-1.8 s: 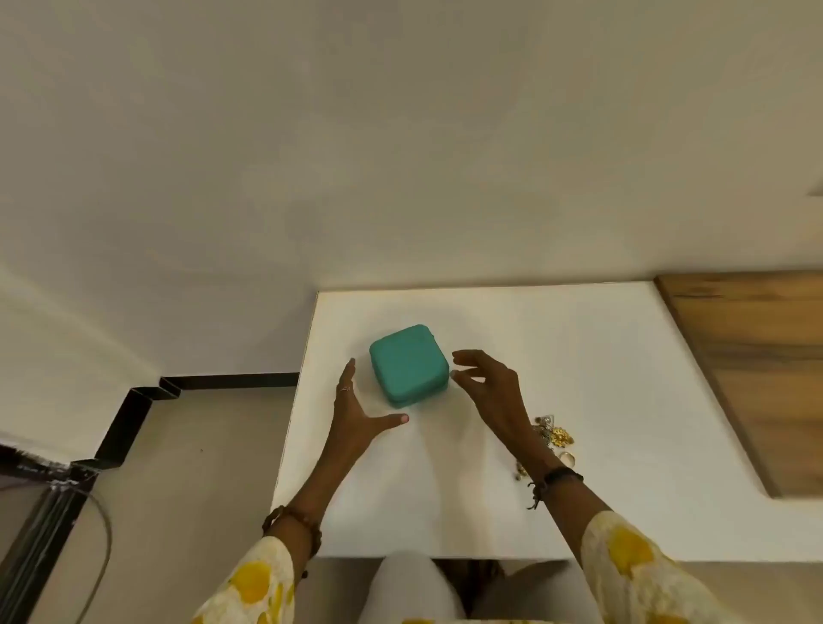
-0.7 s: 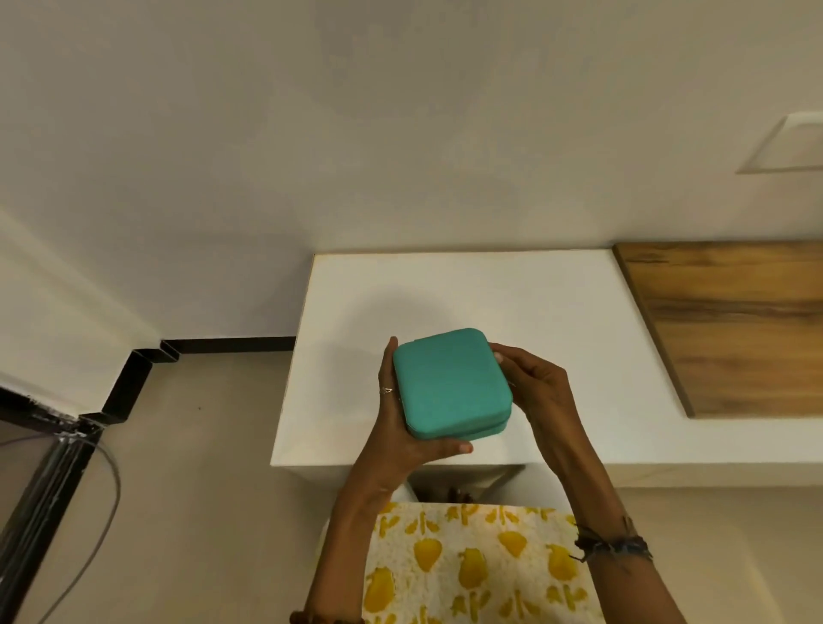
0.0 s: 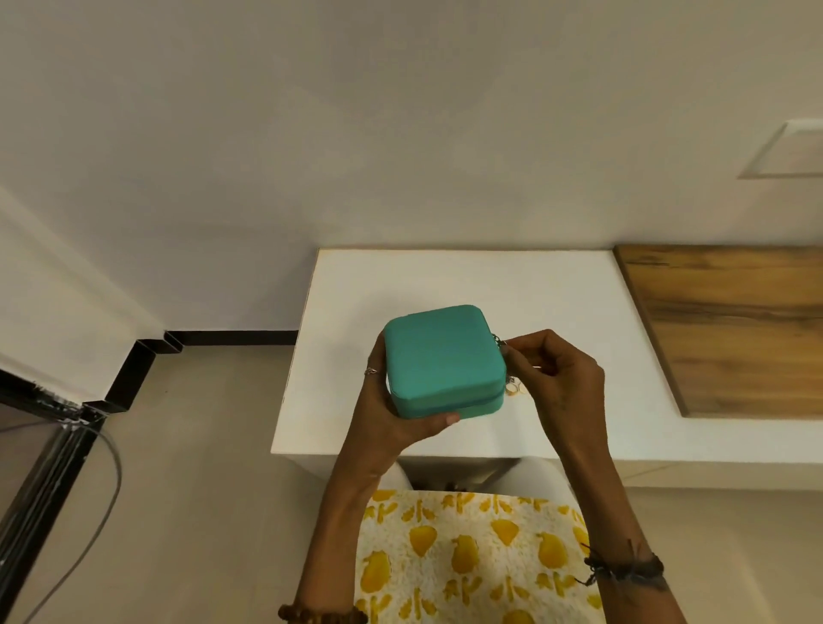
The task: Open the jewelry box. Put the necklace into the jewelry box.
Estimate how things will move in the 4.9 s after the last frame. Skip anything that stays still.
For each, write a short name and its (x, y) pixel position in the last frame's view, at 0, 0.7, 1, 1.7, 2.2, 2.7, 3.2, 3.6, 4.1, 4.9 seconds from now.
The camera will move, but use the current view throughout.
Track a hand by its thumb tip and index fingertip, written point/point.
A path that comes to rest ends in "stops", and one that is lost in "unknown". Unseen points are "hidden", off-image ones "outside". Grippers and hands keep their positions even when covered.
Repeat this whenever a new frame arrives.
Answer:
teal jewelry box: (445, 362) (450, 344) (444, 346) (481, 397) (423, 379) (417, 355) (416, 340) stops
left hand: (457, 421)/(412, 340) (461, 369)/(372, 314) (449, 363)/(390, 305) (493, 426)/(435, 340) (432, 428)/(388, 354) (435, 392)/(394, 333) (433, 394)/(387, 330) (431, 398)/(383, 326) (431, 399)/(384, 328) (380, 301)/(380, 297)
right hand: (505, 349)/(501, 348) (446, 404)/(447, 406) (436, 403)/(427, 398) (446, 323)/(449, 327) (465, 365)/(456, 368) (452, 335)/(453, 334) (441, 319)/(442, 297) (429, 335)/(435, 300) (447, 332)/(438, 327) (410, 316)/(407, 317)

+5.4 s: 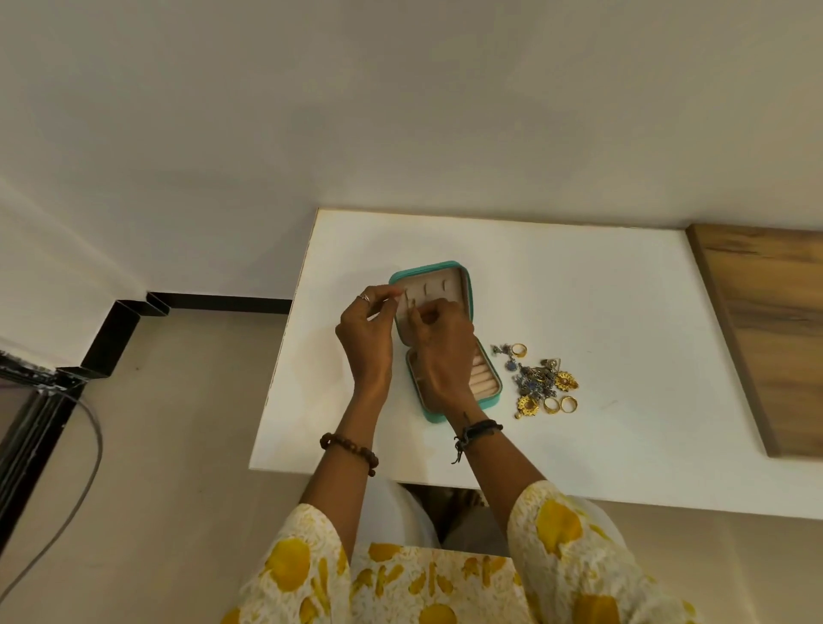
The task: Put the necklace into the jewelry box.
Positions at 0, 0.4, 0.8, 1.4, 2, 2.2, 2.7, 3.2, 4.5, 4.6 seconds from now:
teal jewelry box: (438, 340) (436, 348) (435, 349) (435, 357) (438, 357) (437, 358) (439, 357) (434, 354) (433, 360) (433, 360)
beaded chain necklace with silver pendant: (413, 313) (414, 327) (416, 328) (422, 331) (419, 334) (417, 335) hidden hidden (455, 320) (460, 318)
left hand: (395, 294)/(397, 286) (387, 302)/(390, 282) (389, 306)/(389, 284) (394, 310)/(396, 289) (395, 313)/(398, 291) (395, 311)/(396, 290) (393, 311)/(396, 289) (383, 314)/(389, 290) (415, 371)/(431, 366) (418, 373)/(427, 369)
right hand: (417, 309)/(417, 317) (421, 329)/(426, 329) (424, 322)/(436, 314) (438, 297)/(437, 293) (433, 305)/(429, 304) (425, 297)/(422, 299) (419, 294)/(415, 301) (402, 339)/(409, 340) (525, 268)/(507, 259) (537, 272)/(518, 251)

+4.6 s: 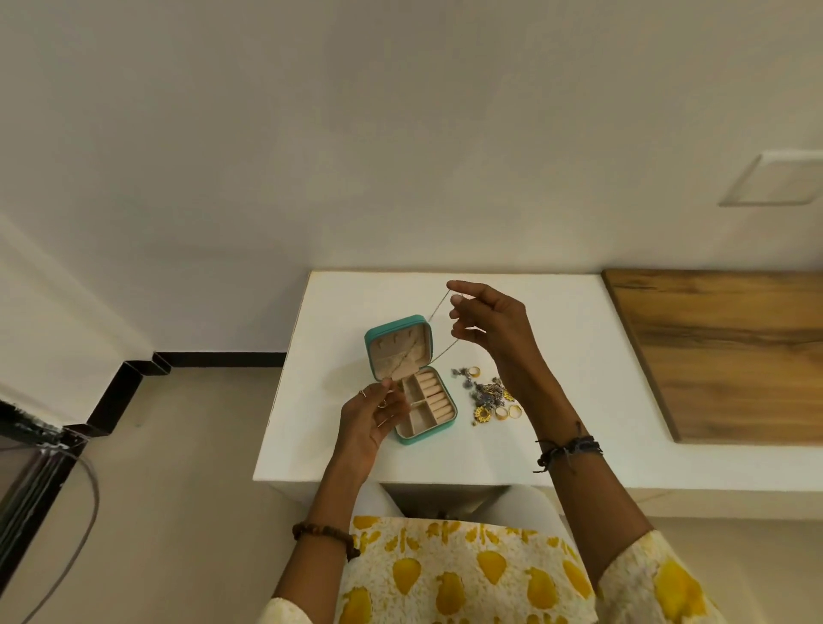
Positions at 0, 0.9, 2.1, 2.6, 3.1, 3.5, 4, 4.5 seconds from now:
beaded chain necklace with silver pendant: (418, 340) (424, 393) (440, 348) (436, 350) (435, 352) stops
left hand: (389, 383)/(396, 381) (401, 383)/(406, 379) (436, 389)/(436, 389) (440, 399)/(435, 391) (442, 402)/(431, 394) (449, 416)/(434, 398) (445, 409)/(427, 404) (444, 411)/(427, 409)
right hand: (458, 297)/(446, 285) (439, 390)/(432, 389) (453, 286)/(447, 287) (445, 305)/(443, 305) (457, 306)/(450, 299) (458, 317)/(446, 299) (453, 352)/(456, 344) (483, 384)/(487, 373)

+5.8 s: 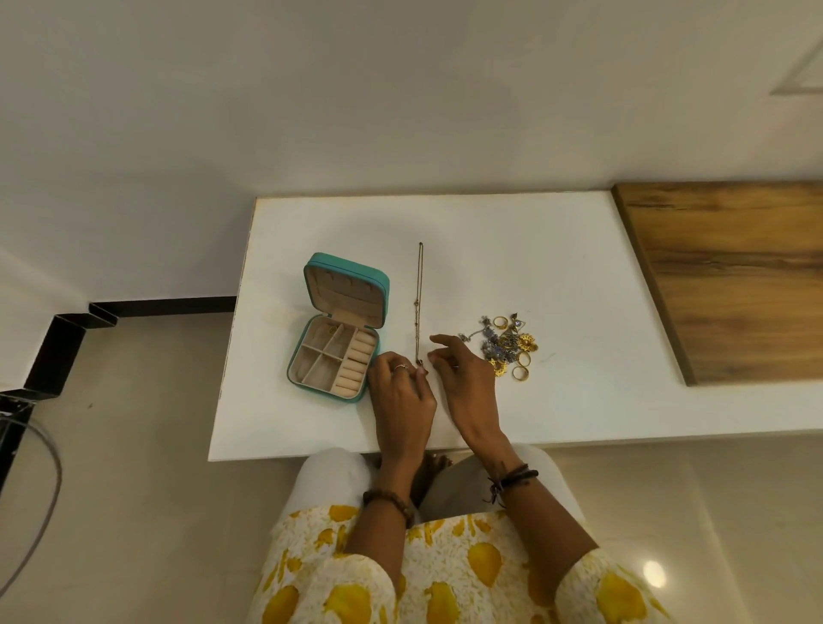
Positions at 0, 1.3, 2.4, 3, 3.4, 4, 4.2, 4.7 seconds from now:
teal jewelry box: (339, 327) (345, 322) (355, 328) stops
thin gold necklace with round pendant: hidden hidden hidden hidden (398, 353) (410, 299) (423, 305) (435, 299)
left hand: (417, 369)/(411, 372) (340, 344)/(313, 327) (338, 362)/(328, 344) (337, 360)/(327, 349) (368, 331)/(364, 325) (355, 347)/(370, 351) (368, 362)/(382, 359) (409, 380)/(403, 358)
right hand: (439, 355)/(433, 336) (389, 344)/(394, 330) (353, 331)/(360, 337) (359, 308)/(352, 313) (357, 305)/(355, 318) (464, 260)/(451, 238) (470, 263)/(463, 230) (464, 248)/(458, 218)

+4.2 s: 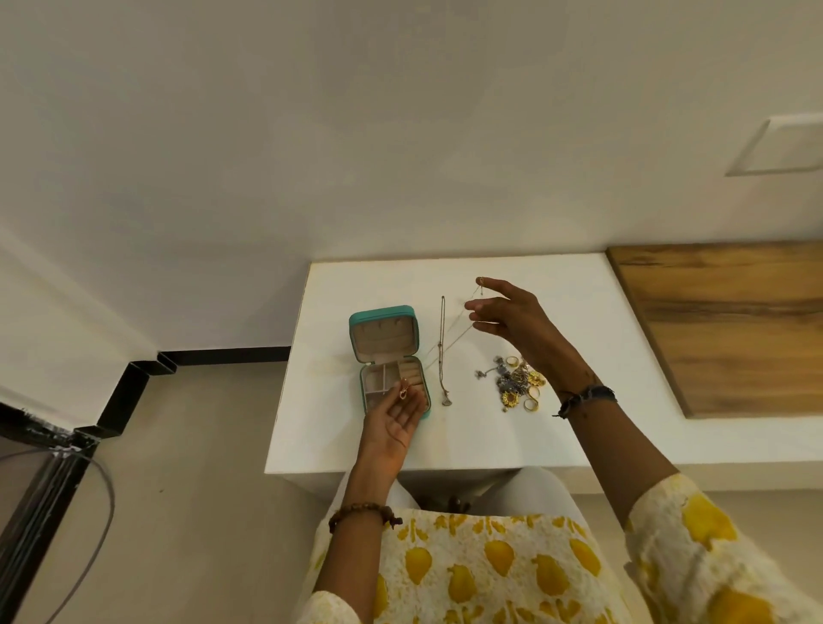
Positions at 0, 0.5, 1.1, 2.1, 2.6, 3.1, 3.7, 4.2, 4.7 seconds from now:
thin gold necklace with round pendant: (445, 340) (454, 335) (467, 336) (464, 345) (461, 343) stops
left hand: (401, 386)/(412, 384) (434, 399)/(429, 384) (446, 390)/(458, 385) (457, 386)/(455, 385) (455, 387)/(457, 391) stops
right hand: (480, 306)/(475, 281) (476, 295)/(472, 273) (483, 284)/(479, 276) (467, 296)/(465, 294) (459, 281)/(460, 281) (462, 280)/(457, 279) (462, 285)/(462, 279) (463, 279)/(460, 277) (460, 296)/(453, 289)

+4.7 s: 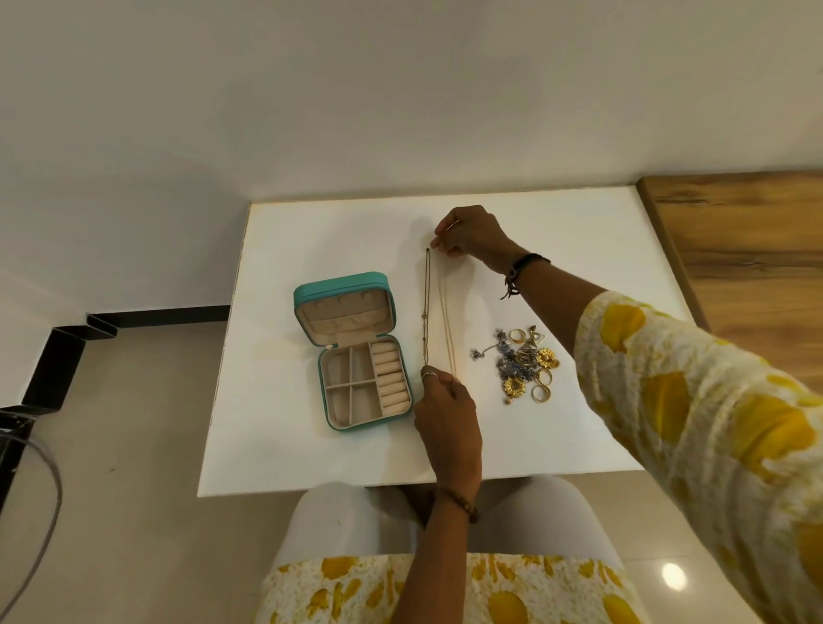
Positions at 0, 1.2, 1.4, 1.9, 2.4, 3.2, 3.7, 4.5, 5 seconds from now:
teal jewelry box: (355, 347) (355, 347) (355, 347) (354, 344) (354, 359) (350, 365) stops
beaded chain necklace with silver pendant: (426, 316) (426, 316) (426, 316) (426, 316) (426, 316) (425, 320) (426, 329) (429, 363) (446, 394)
left hand: (446, 377)/(454, 380) (454, 434)/(430, 399) (475, 450)/(431, 394) (392, 416)/(386, 390) (353, 432)/(327, 394) (412, 382)/(415, 366) (407, 395)/(407, 377) (410, 364)/(426, 375) (432, 353)/(444, 335)
right hand: (450, 249)/(441, 240) (443, 329)/(443, 322) (459, 385)/(457, 367) (414, 393)/(405, 372) (380, 442)/(370, 415) (434, 376)/(438, 387) (428, 377)/(436, 395) (428, 383)/(455, 355) (441, 398)/(455, 363)

